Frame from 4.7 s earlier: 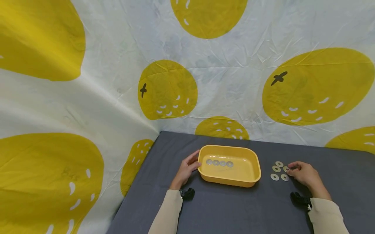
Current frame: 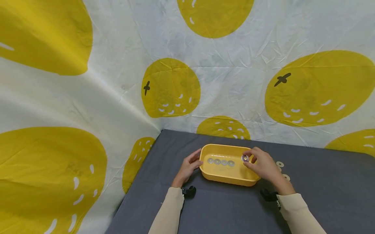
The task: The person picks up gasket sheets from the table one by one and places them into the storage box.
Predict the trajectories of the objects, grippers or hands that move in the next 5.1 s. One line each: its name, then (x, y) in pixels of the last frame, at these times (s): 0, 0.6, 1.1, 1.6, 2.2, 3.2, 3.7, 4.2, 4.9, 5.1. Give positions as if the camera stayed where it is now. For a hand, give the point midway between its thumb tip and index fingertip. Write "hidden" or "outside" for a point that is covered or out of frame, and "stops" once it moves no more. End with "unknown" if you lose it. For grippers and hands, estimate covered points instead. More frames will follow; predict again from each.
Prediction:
round metal gasket washer: (246, 158) (232, 158) (220, 162) (214, 163) (210, 165) stops
right hand: (247, 160) (234, 161) (223, 165) (216, 166) (212, 167) (212, 166) (232, 156) (268, 155) (284, 162) (286, 164)

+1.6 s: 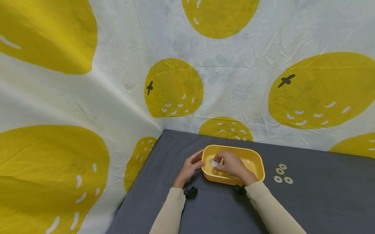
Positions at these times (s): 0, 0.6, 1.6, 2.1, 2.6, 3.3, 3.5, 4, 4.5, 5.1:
round metal gasket washer: (216, 163) (212, 166) stops
right hand: (219, 166) (214, 168) (214, 167) (234, 157) (271, 156) (287, 164) (290, 166) stops

